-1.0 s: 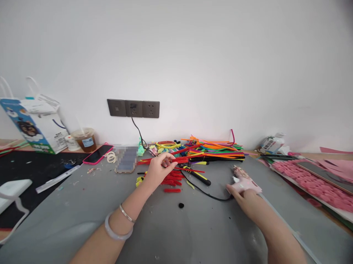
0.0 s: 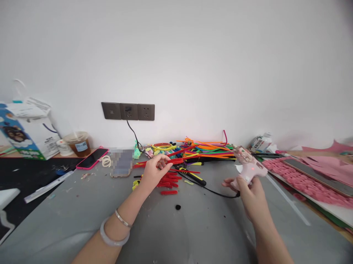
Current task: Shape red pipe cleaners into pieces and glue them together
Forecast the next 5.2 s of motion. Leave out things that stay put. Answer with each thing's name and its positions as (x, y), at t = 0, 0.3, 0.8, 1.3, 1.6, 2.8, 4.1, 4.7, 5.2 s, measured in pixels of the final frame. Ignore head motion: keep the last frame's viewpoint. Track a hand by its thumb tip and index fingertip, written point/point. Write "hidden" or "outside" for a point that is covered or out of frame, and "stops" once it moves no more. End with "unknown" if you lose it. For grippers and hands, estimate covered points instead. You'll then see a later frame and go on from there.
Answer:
pink hot glue gun: (228, 162) (219, 145) (199, 159) (194, 161) (194, 161) (198, 159) (196, 162) (198, 160) (200, 160)

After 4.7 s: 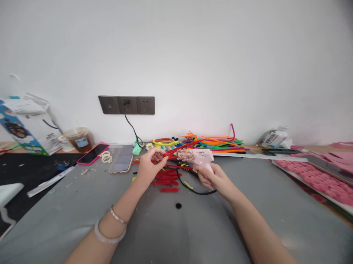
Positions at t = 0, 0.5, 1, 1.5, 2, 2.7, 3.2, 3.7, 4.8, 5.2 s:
pink hot glue gun: (200, 157) (202, 156) (230, 154) (262, 186) (260, 184) (256, 181) stops
short red pipe cleaner segment: hidden hidden hidden hidden hidden (179, 173) (189, 162) (202, 153) (196, 152) (192, 151)
right hand: (196, 165)/(195, 172) (198, 164)/(198, 172) (227, 159)/(213, 162) (243, 176)/(246, 182) unknown

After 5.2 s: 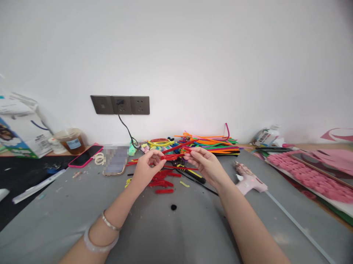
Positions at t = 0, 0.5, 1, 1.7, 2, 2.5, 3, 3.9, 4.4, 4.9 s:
red pipe cleaner craft piece: (171, 158) (171, 159) (171, 159) (172, 163) stops
short red pipe cleaner segment: (187, 151) (185, 151) (186, 151) (184, 154) (182, 155) (181, 159) (178, 159) (174, 162) stops
left hand: (165, 160)/(163, 158) (166, 162)/(164, 159) (167, 163)/(164, 160) (169, 164)/(167, 162) stops
right hand: (191, 151)/(191, 151) (186, 154)/(186, 150) (188, 151)/(187, 153) (184, 156)/(189, 157) (183, 157)/(188, 159) (182, 158)/(186, 162) (178, 160)/(183, 164) (177, 162)/(180, 166) (176, 163)/(176, 165) (176, 164)/(177, 158)

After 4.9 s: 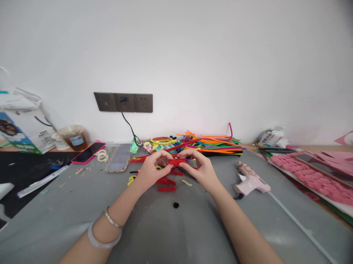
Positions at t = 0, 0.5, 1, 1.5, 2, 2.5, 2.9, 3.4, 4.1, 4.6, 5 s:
left hand: (172, 165)/(171, 161) (170, 161)/(168, 158) (172, 162)/(169, 159) (174, 163)/(170, 160) (175, 163)/(172, 161) (174, 159)/(171, 159) (173, 157)/(167, 159) (173, 156)/(168, 158) (173, 158)/(169, 156) stops

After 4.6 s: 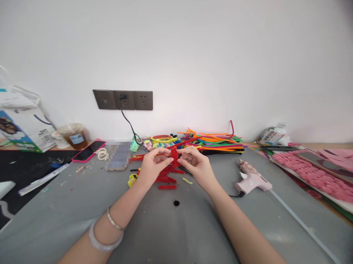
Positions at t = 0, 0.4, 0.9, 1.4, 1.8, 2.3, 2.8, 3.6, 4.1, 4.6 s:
red pipe cleaner craft piece: (174, 156) (174, 156) (175, 156) (175, 156) (174, 156) (174, 156) (174, 157) (174, 153) (175, 154) (181, 149)
left hand: (175, 159)/(170, 154) (173, 159)/(170, 154) (174, 159)/(170, 154) (174, 159)/(171, 155) (177, 158)/(170, 156) (177, 159)/(173, 154) (174, 157)/(171, 154) (169, 154)/(169, 148) (171, 156)/(171, 150) (162, 147)/(160, 145)
right hand: (178, 160)/(177, 152) (177, 159)/(177, 153) (177, 159)/(177, 153) (177, 159)/(177, 153) (176, 159)/(174, 155) (175, 161)/(171, 158) (178, 159)/(183, 142) (177, 159)/(178, 150) (179, 158)/(180, 155) (184, 153)/(187, 150)

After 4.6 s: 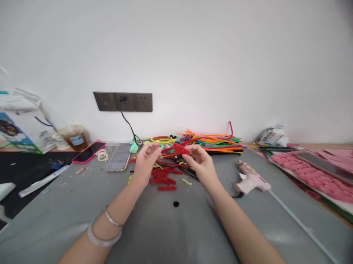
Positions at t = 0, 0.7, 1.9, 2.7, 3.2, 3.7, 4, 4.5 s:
pink hot glue gun: (253, 179) (253, 179) (253, 179) (253, 179) (253, 179) (258, 181) (285, 179) (216, 139)
red pipe cleaner craft piece: (180, 150) (175, 155) (175, 155) (170, 154) (171, 154) (171, 155) (171, 155) (168, 152)
left hand: (162, 148)/(160, 146) (169, 154)/(168, 150) (172, 158)/(170, 153) (170, 157)/(166, 153) (168, 156)/(166, 152) (169, 157)/(166, 152) (169, 156)/(166, 151) (167, 154)/(163, 150)
right hand: (183, 154)/(186, 151) (180, 158)/(181, 155) (179, 159)/(180, 157) (183, 156)/(183, 149) (259, 180)/(259, 187) (240, 182)/(242, 184) (245, 184)/(245, 175) (215, 157)/(226, 153)

